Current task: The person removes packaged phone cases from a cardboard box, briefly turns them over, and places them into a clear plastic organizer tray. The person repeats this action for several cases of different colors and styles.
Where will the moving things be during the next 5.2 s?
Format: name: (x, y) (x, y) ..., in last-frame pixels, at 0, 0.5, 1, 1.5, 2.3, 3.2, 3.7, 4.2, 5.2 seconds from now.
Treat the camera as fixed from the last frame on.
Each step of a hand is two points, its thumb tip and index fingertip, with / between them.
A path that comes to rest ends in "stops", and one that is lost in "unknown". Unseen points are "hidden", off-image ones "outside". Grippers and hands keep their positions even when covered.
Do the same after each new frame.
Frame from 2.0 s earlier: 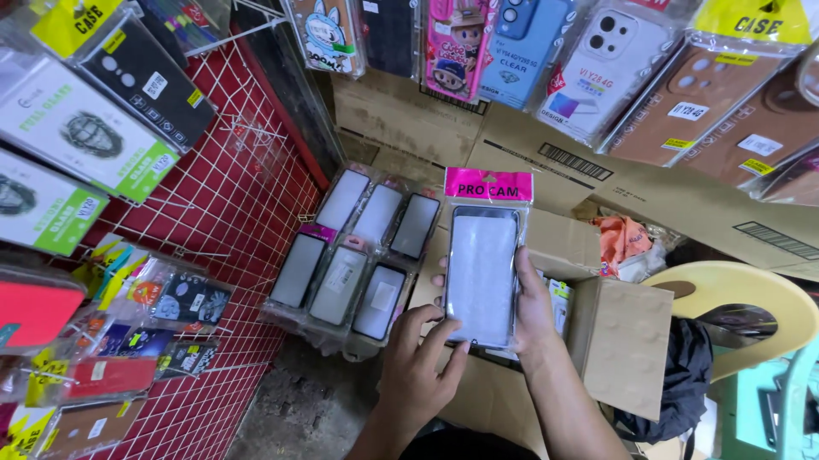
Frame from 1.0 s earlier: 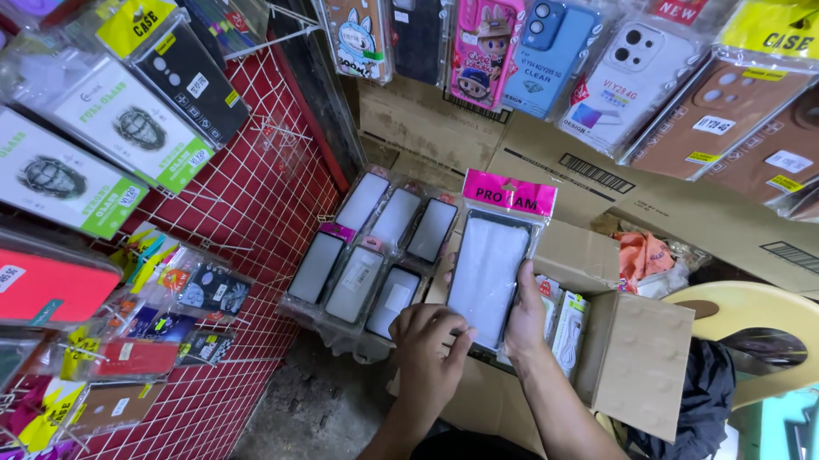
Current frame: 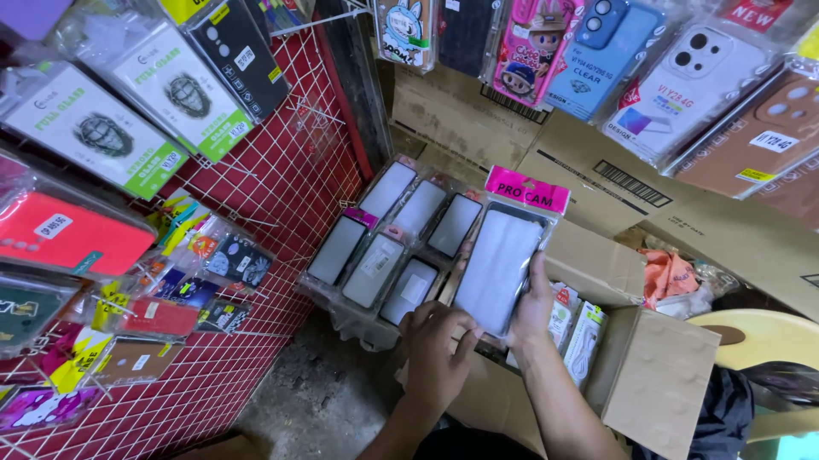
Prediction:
black-rimmed phone case with pink PRO CAM packaging: (498, 268) (490, 269) (497, 270) (496, 272) (473, 331) (490, 276) (467, 287) (432, 302) (415, 292)
left hand: (479, 333)/(469, 326) (475, 376)/(476, 369) (463, 334)/(461, 326) (455, 323)/(456, 334) (429, 363)/(432, 358) (454, 308)/(439, 294) (430, 325)/(428, 321) (402, 334)/(397, 339) (401, 348)/(390, 339)
right hand: (543, 250)/(483, 239) (534, 243)/(471, 234) (552, 258)/(482, 232) (554, 265)/(482, 236) (538, 243)/(497, 223) (502, 281)/(479, 271) (488, 284)/(480, 268) (459, 280)/(463, 273) (441, 272)/(454, 253)

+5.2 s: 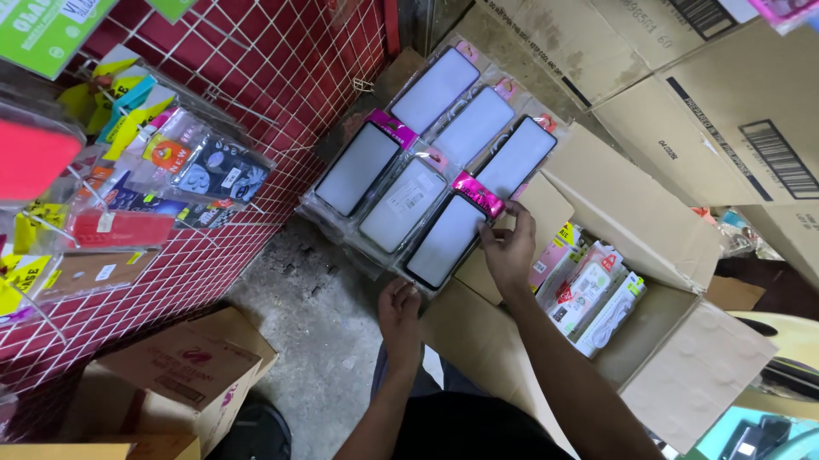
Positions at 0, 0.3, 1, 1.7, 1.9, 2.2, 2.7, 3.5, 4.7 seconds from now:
white phone case with clear pink-tab packaging: (584, 289) (584, 289) (596, 287) (593, 286) (581, 287) (615, 286) (656, 296) (667, 304) (631, 285)
left hand: (414, 296)/(403, 282) (407, 300)/(397, 286) (496, 304)/(501, 295) (505, 314)/(510, 305) (534, 311)/(532, 293) (584, 337)/(587, 305) (595, 356)/(609, 331) (609, 360)/(615, 351) (605, 337)/(593, 321)
right hand: (482, 222)/(505, 202) (506, 242)/(520, 229) (566, 301)/(614, 296) (567, 293)/(617, 282) (587, 309)/(588, 278) (624, 311)/(616, 268) (696, 326)/(653, 258) (703, 342)/(676, 254) (663, 324)/(660, 246)

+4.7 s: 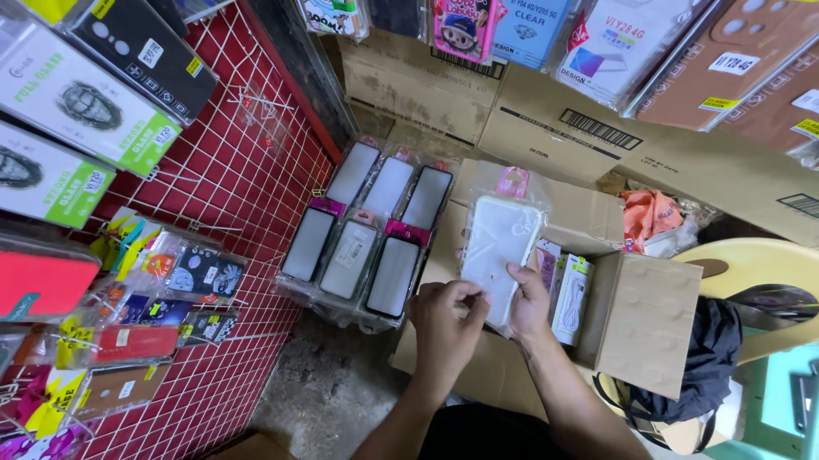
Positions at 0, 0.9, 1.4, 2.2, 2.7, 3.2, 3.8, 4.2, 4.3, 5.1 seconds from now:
white phone case with clear pink-tab packaging: (496, 257) (496, 261) (496, 263) (489, 261) (501, 254) (503, 256) (498, 254) (503, 260) (503, 261) (505, 294)
left hand: (491, 301)/(478, 292) (487, 298)/(475, 291) (487, 299)/(476, 295) (480, 308)/(476, 299) (484, 356)/(483, 354) (475, 322)/(476, 311) (485, 317)/(495, 298) (479, 326)/(488, 312) (479, 329)/(488, 316) (480, 370)/(491, 357)
right hand: (511, 271)/(498, 222) (504, 275)/(500, 227) (504, 272)/(503, 227) (500, 258)/(490, 228) (528, 242)/(481, 221) (529, 244)/(484, 221) (523, 243)/(480, 223) (549, 232)/(489, 218) (553, 232)/(490, 216) (558, 222)/(506, 213)

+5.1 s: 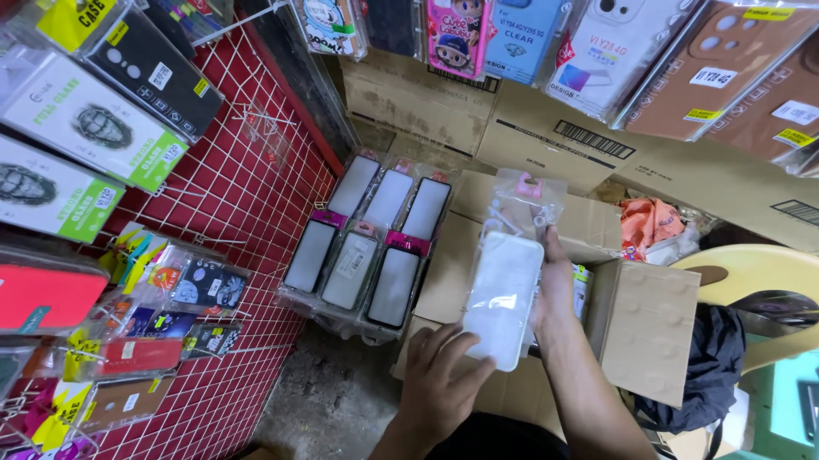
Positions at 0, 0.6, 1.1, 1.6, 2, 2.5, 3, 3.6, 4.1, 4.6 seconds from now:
white phone case with clear pink-tab packaging: (502, 298) (491, 305) (458, 339) (385, 298) (390, 290) (415, 305) (404, 291) stops
pink-rimmed phone case with clear packaging: (536, 289) (536, 289) (536, 289) (536, 289) (536, 289) (536, 289) (536, 289) (536, 289) (554, 290) (542, 296)
left hand: (478, 373)/(489, 360) (458, 372)/(461, 359) (424, 364)/(418, 339) (379, 344)/(369, 319) (376, 331)/(351, 310) (391, 345)/(384, 338) (385, 327)/(372, 325) (375, 332)/(358, 325) (393, 313)/(387, 304) (450, 317)/(449, 309)
right hand: (553, 226)/(502, 218) (552, 234)/(527, 208) (528, 228)/(508, 208) (426, 275)/(411, 258) (415, 281)/(394, 276) (443, 276)/(437, 264) (424, 267)/(428, 259) (425, 271)/(433, 246) (543, 301)/(557, 288) (516, 312)/(558, 288)

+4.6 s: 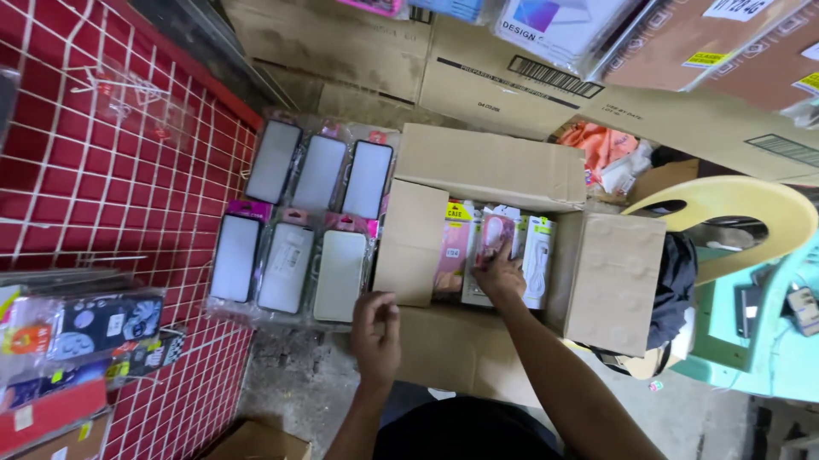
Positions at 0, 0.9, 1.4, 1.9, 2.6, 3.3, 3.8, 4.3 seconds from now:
pink-rimmed phone case with clear packaging: (494, 249) (502, 269) (508, 280) (483, 283) (475, 264) (468, 252) (464, 259) (437, 287)
left hand: (393, 306)/(390, 297) (473, 330)/(468, 302) (459, 341)/(459, 320) (452, 333)/(452, 323) (435, 386)/(438, 383) (435, 328)/(425, 315) (427, 315)/(432, 314) (395, 328)/(403, 332)
right hand: (468, 270)/(510, 239) (548, 267)/(492, 253) (553, 271)/(476, 256) (513, 288)/(462, 256) (519, 236)/(449, 224) (523, 246)/(448, 211) (529, 251)/(449, 219) (554, 197)/(518, 175)

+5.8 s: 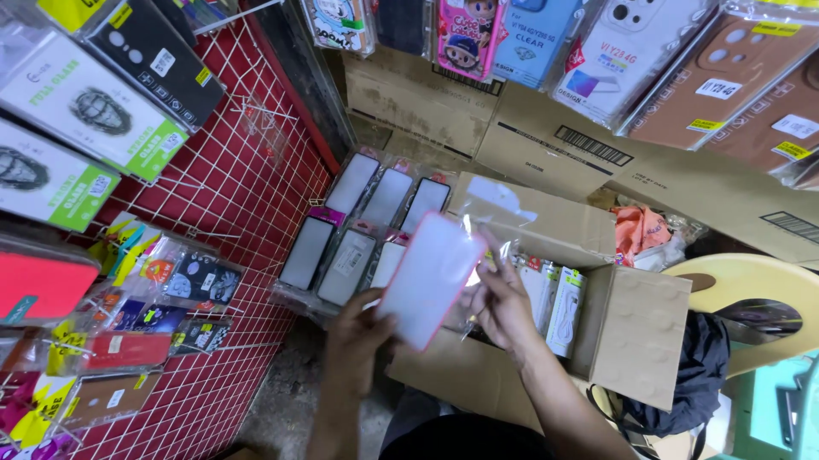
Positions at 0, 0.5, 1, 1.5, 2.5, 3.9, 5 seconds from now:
pink-rimmed phone case with clear packaging: (430, 281) (466, 268) (464, 291) (409, 300) (312, 263) stops
clear phone case in packaging with red NEW label: (535, 296) (535, 296) (535, 296) (535, 296) hidden (534, 296) (523, 272)
left hand: (394, 317)/(391, 291) (440, 300)/(420, 271) (438, 320)/(433, 319) (375, 336)/(372, 329) (278, 288)/(269, 290) (522, 321)/(511, 312) (499, 308)/(501, 304)
right hand: (485, 268)/(483, 232) (493, 307)/(468, 260) (493, 274)/(490, 250) (432, 265)/(428, 253) (324, 230)/(320, 216) (533, 334)/(535, 326) (545, 297)/(545, 285)

